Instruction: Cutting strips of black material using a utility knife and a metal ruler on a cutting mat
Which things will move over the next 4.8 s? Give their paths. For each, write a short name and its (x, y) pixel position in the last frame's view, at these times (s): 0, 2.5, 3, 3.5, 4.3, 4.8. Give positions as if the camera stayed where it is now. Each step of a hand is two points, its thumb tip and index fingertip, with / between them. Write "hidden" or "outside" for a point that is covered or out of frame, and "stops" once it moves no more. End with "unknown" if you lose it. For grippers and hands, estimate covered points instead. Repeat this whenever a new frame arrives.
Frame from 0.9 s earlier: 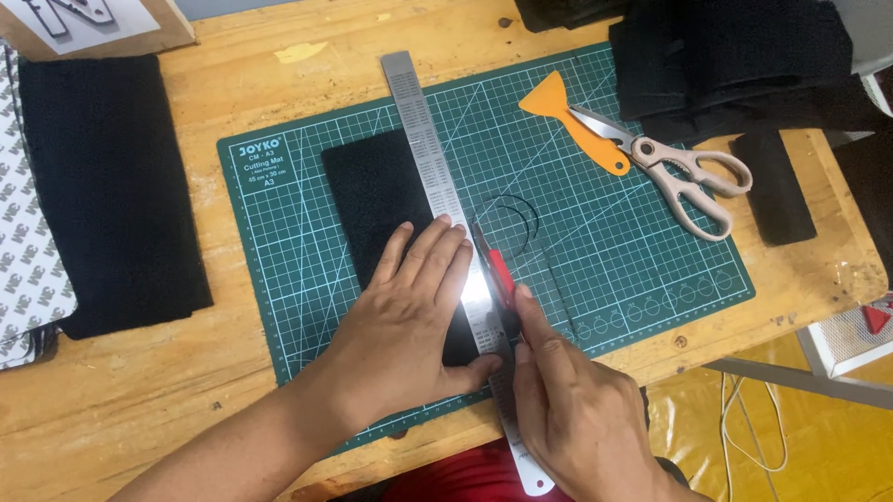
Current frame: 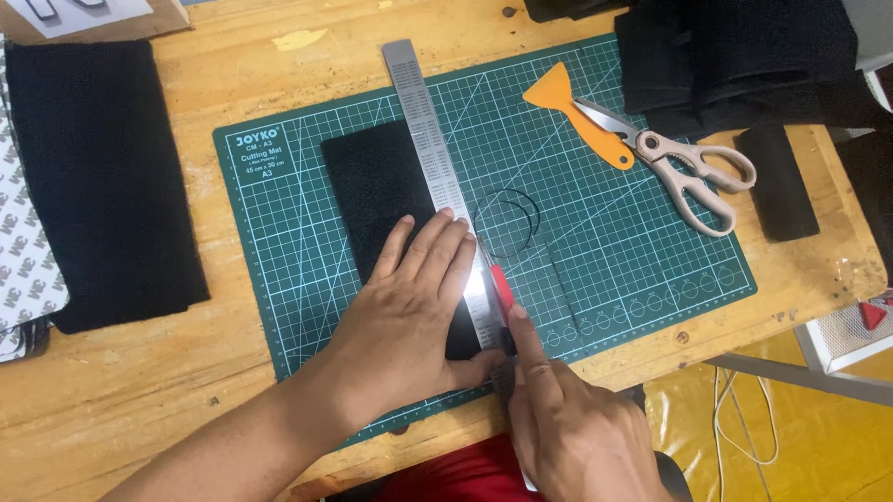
black rectangular fabric piece: (384, 202) (409, 270) stops
metal ruler: (465, 258) (474, 266) (474, 266) (481, 239) (468, 155) (468, 155)
red utility knife: (504, 293) (659, 257) stops
thin black fabric offcut: (513, 212) (790, 314) hidden hidden hidden hidden
right hand: (521, 380)/(522, 314) (799, 344)/(800, 352) (548, 459)/(559, 387) (553, 411)/(560, 361) (468, 344)/(511, 326) (451, 341)/(489, 281)

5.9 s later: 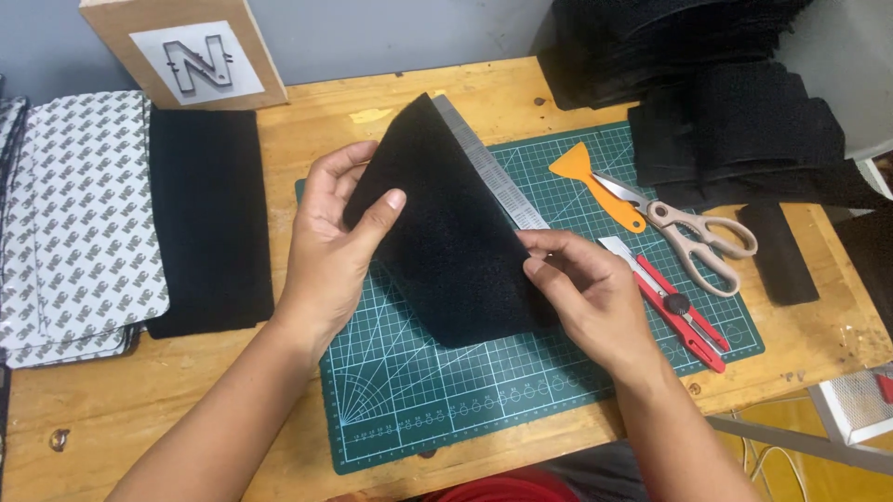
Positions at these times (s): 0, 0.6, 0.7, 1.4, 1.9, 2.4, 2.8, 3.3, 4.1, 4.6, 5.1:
black rectangular fabric piece: (449, 234) (441, 228) (441, 228) (440, 219) (436, 245) (430, 343) (427, 359) (384, 361) (374, 334) (381, 330) (372, 325)
left hand: (398, 197)/(372, 150) (388, 191)/(363, 152) (387, 190)/(362, 153) (351, 165)/(346, 137) (328, 177)/(316, 167) (303, 360)/(286, 364) (357, 433)/(338, 453) (370, 448)/(363, 410) (283, 393)/(321, 342) (336, 291)/(346, 259) (342, 287)/(337, 267)
right hand: (530, 262)/(516, 238) (523, 272)/(525, 246) (522, 274)/(525, 247) (530, 263)/(530, 232) (553, 256)/(554, 225) (548, 243)/(553, 205) (477, 225)/(467, 215) (365, 247)/(356, 204) (350, 374)/(339, 298) (351, 377)/(335, 313) (382, 457)/(351, 422)

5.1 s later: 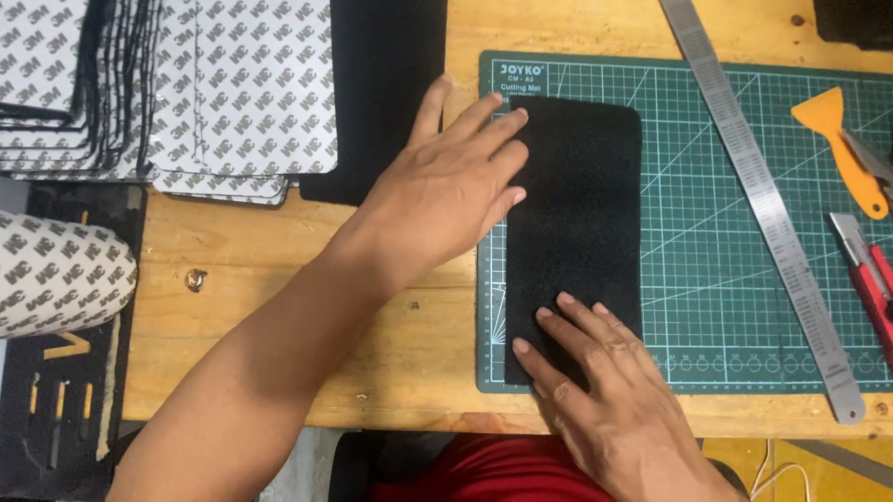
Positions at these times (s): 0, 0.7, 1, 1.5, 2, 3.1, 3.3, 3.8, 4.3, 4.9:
black rectangular fabric piece: (573, 244) (563, 242) (561, 242) (560, 245) (598, 240) (598, 240) (598, 240) (609, 238) (607, 232) (609, 231)
green cutting mat: (712, 226) (712, 226) (712, 226) (712, 226) (709, 234) (755, 234) (745, 222) stops
left hand: (520, 193)/(512, 168) (515, 189)/(501, 147) (513, 187)/(501, 147) (505, 190)/(507, 136) (496, 199)/(512, 131) (532, 202)/(547, 135) (535, 201)/(547, 133) (536, 200)/(548, 133) (534, 198)/(546, 135) (543, 190)/(551, 131)
right hand: (536, 388)/(518, 345) (533, 392)/(507, 355) (538, 392)/(505, 354) (533, 392)/(505, 357) (670, 374)/(707, 310) (710, 372)/(748, 303) (713, 371)/(749, 302) (597, 366)/(581, 318) (574, 379)/(563, 323) (577, 377)/(563, 325)

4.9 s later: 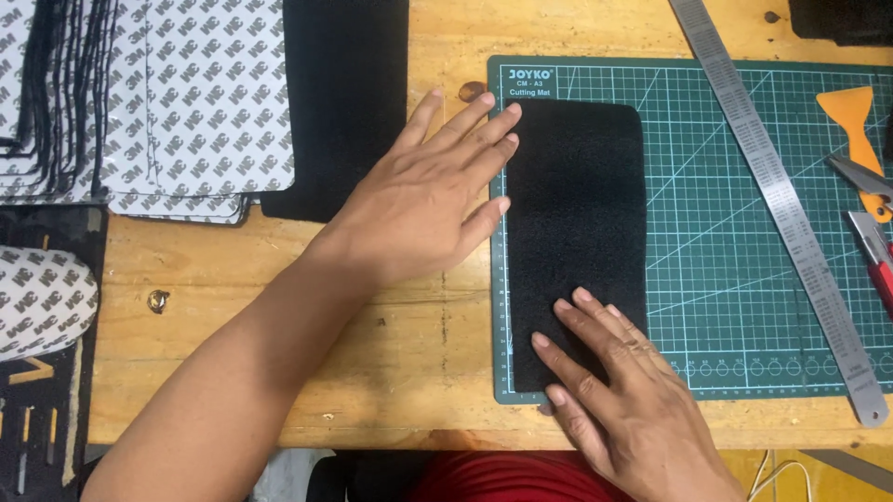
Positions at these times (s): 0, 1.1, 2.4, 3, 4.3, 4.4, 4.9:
left hand: (510, 202)/(519, 140) (532, 226)/(533, 142) (529, 227)/(534, 141) stops
right hand: (552, 396)/(535, 342) (544, 397)/(524, 359) stops

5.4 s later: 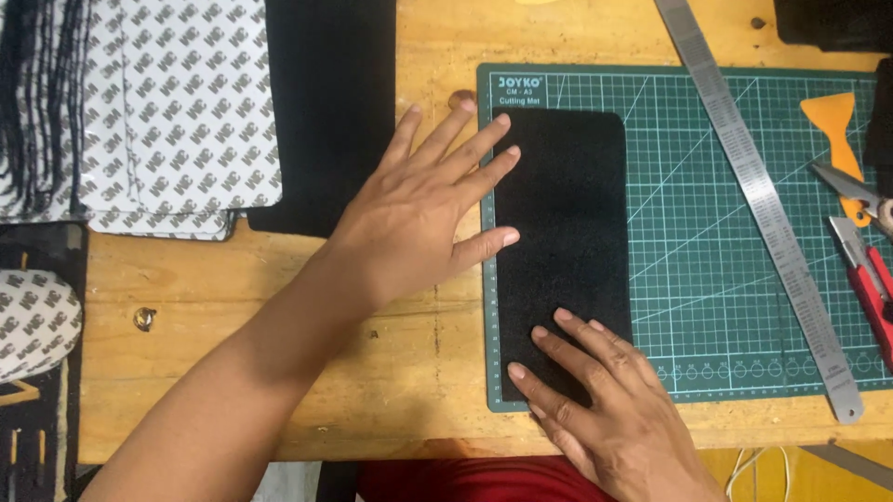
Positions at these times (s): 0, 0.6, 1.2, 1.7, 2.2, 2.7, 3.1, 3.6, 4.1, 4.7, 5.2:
left hand: (517, 237)/(518, 151) (517, 236)/(517, 148) (516, 236)/(516, 151) (519, 231)/(515, 147) (521, 227)/(516, 144) (525, 228)/(533, 156) (593, 228)/(569, 131) (586, 233)/(607, 157) (609, 250)/(602, 153) stops
right hand: (533, 411)/(511, 373) (534, 409)/(516, 370) (535, 408)/(516, 372) (534, 411)/(514, 374) (535, 408)/(516, 373) (533, 407)/(515, 375) (532, 409)/(516, 373) (540, 414)/(514, 371) (513, 453)/(517, 368) (540, 484)/(542, 391) (783, 354)/(839, 307)

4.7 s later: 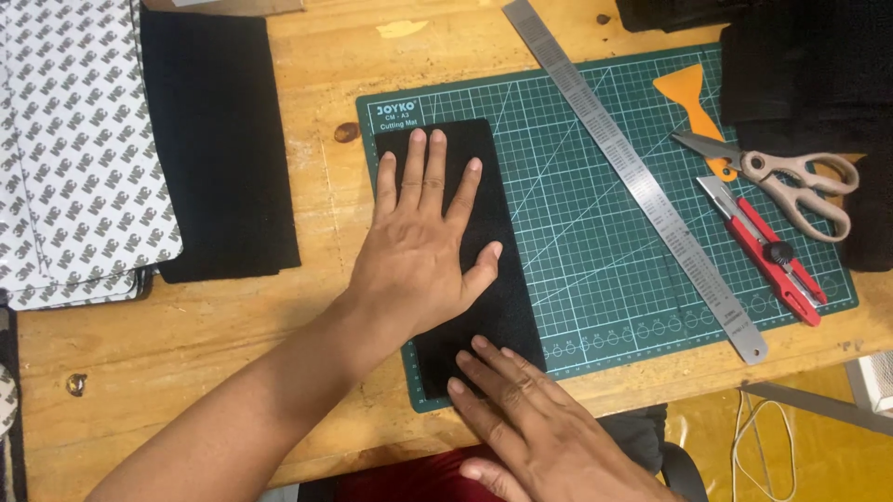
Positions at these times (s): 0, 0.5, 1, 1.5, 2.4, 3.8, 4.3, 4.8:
metal ruler: (635, 179) (635, 179) (633, 183) (632, 175) (510, 254) (494, 257) stops
right hand: (460, 470)/(452, 383) (668, 309)/(702, 258) (689, 300)/(718, 272) (693, 299)/(728, 286) (546, 394)/(555, 311) (516, 418)/(510, 352) (533, 415)/(516, 363) (532, 415)/(521, 369)

